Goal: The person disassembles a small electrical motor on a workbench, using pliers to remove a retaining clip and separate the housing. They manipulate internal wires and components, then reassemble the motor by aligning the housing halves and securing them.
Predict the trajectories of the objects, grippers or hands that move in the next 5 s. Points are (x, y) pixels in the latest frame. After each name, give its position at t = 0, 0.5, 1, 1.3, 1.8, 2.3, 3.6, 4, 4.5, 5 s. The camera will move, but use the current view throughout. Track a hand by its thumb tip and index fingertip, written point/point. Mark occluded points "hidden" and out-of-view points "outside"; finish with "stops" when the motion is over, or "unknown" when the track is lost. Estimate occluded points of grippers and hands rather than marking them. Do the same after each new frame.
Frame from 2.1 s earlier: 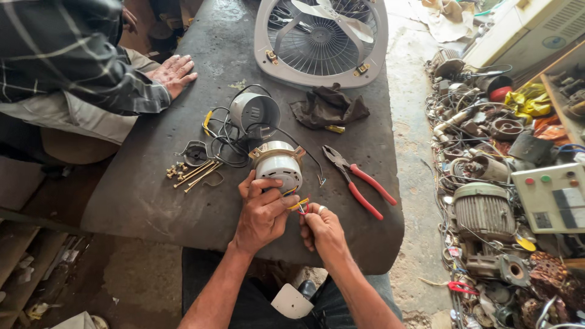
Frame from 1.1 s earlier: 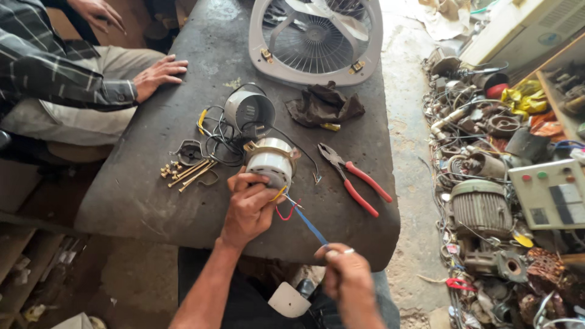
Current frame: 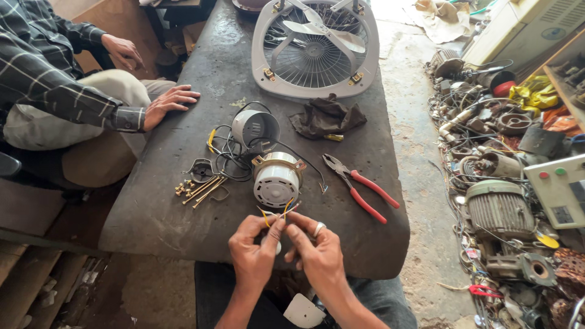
white cylindrical capacitor: (277, 247) (278, 249) hidden hidden hidden (276, 272) (167, 210) (194, 168) (200, 170) (200, 170)
left hand: (279, 223)/(277, 218) (277, 216)/(280, 210) (290, 218)/(287, 208) (290, 219)/(288, 209) (287, 223)/(286, 212) (281, 237)/(279, 222) (173, 218)/(143, 208) (197, 177)/(182, 172) (208, 188)/(176, 173) (292, 231)/(279, 218)
right hand: (291, 230)/(287, 218) (299, 216)/(296, 216) (299, 222)/(300, 212) (297, 223)/(297, 213) (297, 222)/(298, 214) (288, 240)/(285, 217) (338, 215)/(331, 214) (335, 214)/(330, 214) (335, 216)/(331, 217) (316, 238)/(322, 223)

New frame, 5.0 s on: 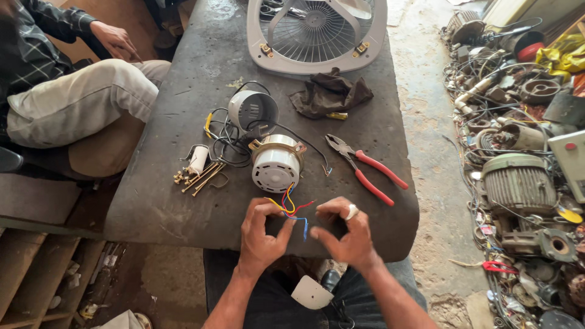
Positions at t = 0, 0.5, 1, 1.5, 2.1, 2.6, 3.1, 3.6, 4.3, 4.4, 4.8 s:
red-handled pliers: (360, 164) (360, 164) (360, 164) (360, 164) (360, 164) (358, 153) (355, 141) (352, 138) stops
left hand: (294, 218)/(278, 206) (301, 212)/(306, 219) (306, 212)/(305, 218) (297, 206)/(302, 205) (273, 221)/(272, 196) (283, 207)/(286, 199) (283, 212)/(285, 202) (275, 212)/(274, 196) (301, 218)/(308, 207) (300, 218)/(307, 210) (299, 202)/(251, 174)
right hand: (317, 226)/(323, 209) (311, 230)/(304, 235) (316, 242)/(310, 257) (398, 239)/(389, 239) (409, 218)/(411, 209) (364, 173)/(369, 164) (361, 161)/(368, 152) (358, 158)/(365, 148) (331, 187)/(329, 162) (329, 185)/(324, 166) (356, 164)/(366, 145)

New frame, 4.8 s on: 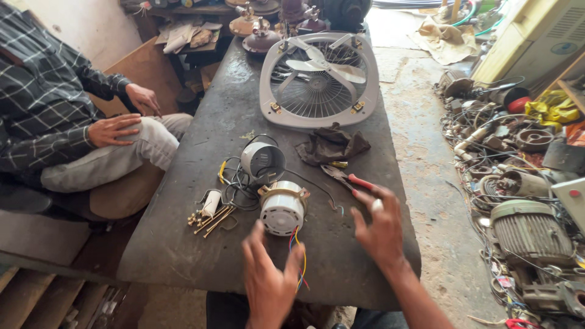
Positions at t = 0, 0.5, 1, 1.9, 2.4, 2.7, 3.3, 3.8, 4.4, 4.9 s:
small electric motor with coloured wires: (282, 209) (293, 226) (281, 211) (273, 202) (272, 212) (280, 220) (290, 230) (295, 227) (280, 230) (271, 227)
red-handled pliers: (352, 183) (352, 183) (352, 183) (352, 183) (352, 183) (349, 185) (352, 207) (352, 223) (324, 267) (308, 256)
grey motor cover with black power cord: (262, 162) (262, 162) (260, 139) (310, 92) (295, 95) stops
round grey motor end cap: (285, 186) (299, 204) (283, 191) (273, 182) (273, 191) (284, 201) (299, 212) (307, 215) (294, 222) (283, 221)
left hand: (301, 247)/(258, 221) (311, 241)/(276, 206) (302, 230)/(263, 195) (295, 220)/(258, 187) (295, 228)/(257, 195) (303, 237)/(263, 205) (305, 265)/(265, 214) (314, 243)/(281, 210) (301, 254)/(271, 213) (291, 254)/(264, 211)
right hand: (354, 212)/(363, 194) (333, 193)/(339, 178) (267, 135)/(264, 125) (312, 90)/(312, 70) (331, 156)/(335, 148) (352, 207)/(356, 192) (361, 235)/(365, 224) (358, 254)/(364, 237) (332, 304)/(342, 279) (305, 282)/(311, 244)

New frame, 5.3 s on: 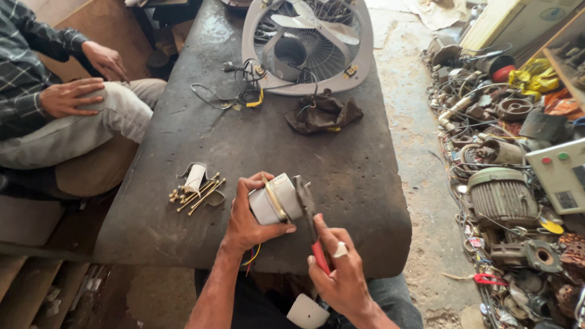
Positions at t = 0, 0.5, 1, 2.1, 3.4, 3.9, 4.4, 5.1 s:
small electric motor with coloured wires: (272, 201) (274, 202) (281, 205) (281, 203) (279, 203) (303, 198) stops
red-handled pliers: (314, 228) (342, 201) (347, 165) stops
round grey motor end cap: (287, 196) (289, 196) (296, 201) (309, 194) (312, 197) (329, 217) (327, 211) (403, 240)
left hand: (294, 228)/(263, 185) (293, 230)/(263, 186) (293, 237)/(275, 184) (295, 234)/(279, 182) (290, 235)/(276, 182) (291, 213)/(314, 167) (322, 182)/(314, 172) (323, 186)/(315, 175)
right hand: (313, 258)/(319, 215) (334, 225)/(347, 189) (300, 231)/(293, 169) (312, 223)/(304, 171) (317, 213)/(308, 172) (303, 233)/(335, 187) (304, 221)/(332, 189) (390, 245)/(410, 211)

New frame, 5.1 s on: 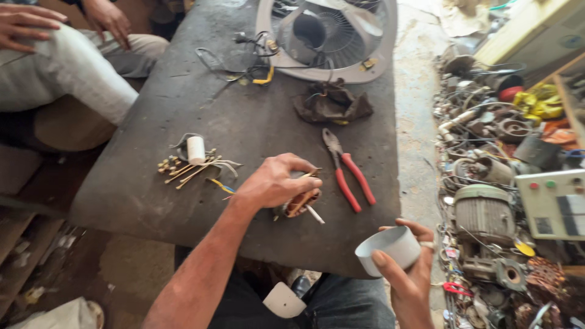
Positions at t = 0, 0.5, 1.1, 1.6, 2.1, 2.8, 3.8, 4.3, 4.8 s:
small electric motor with coloured wires: (297, 194) (289, 190) (289, 190) (293, 200) (293, 218) (288, 220) (304, 214) stops
red-handled pliers: (344, 166) (344, 166) (339, 163) (347, 170) (357, 237) (365, 183) (349, 178) stops
round grey motor end cap: (388, 250) (349, 179) (276, 151) stops
left hand: (316, 183)/(309, 170) (274, 213)/(257, 197) (279, 228)/(259, 191) (284, 237)/(307, 176) (303, 248)/(291, 190) (298, 247)/(285, 193) (310, 237)/(298, 188) (285, 246)/(273, 217) (283, 236)/(284, 233)
right hand: (375, 254)/(401, 223) (340, 183)/(368, 163) (335, 181)/(342, 169) (340, 187)/(351, 176) (366, 266)/(365, 256) (353, 199)/(366, 193) (313, 227)/(337, 201) (317, 227)/(332, 205) (315, 226)/(329, 204)

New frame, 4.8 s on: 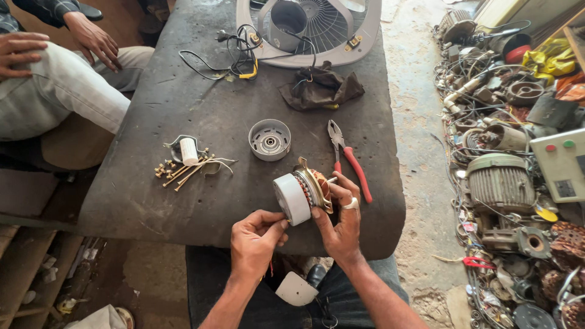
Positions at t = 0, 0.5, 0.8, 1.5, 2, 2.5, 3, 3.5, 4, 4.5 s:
small electric motor with coloured wires: (300, 194) (292, 197) (300, 194) (299, 198) (297, 198) (298, 200) (302, 199) (292, 200) (295, 196) (314, 201)
left hand: (284, 221)/(285, 218) (299, 233)/(264, 184) (307, 225)/(286, 170) (307, 227)/(279, 179) (306, 228)/(278, 180) (305, 229)/(279, 183) (314, 224)/(283, 179) (296, 231)/(283, 175) (304, 235)/(281, 155) (305, 231)/(306, 168)
right hand: (313, 206)/(324, 184) (304, 212)/(318, 188) (310, 209)/(323, 185) (311, 210)/(323, 193) (310, 211)/(322, 193) (309, 214)/(321, 195) (317, 210)/(324, 189) (328, 203)/(323, 189) (327, 212)/(322, 202) (329, 223)/(323, 227)

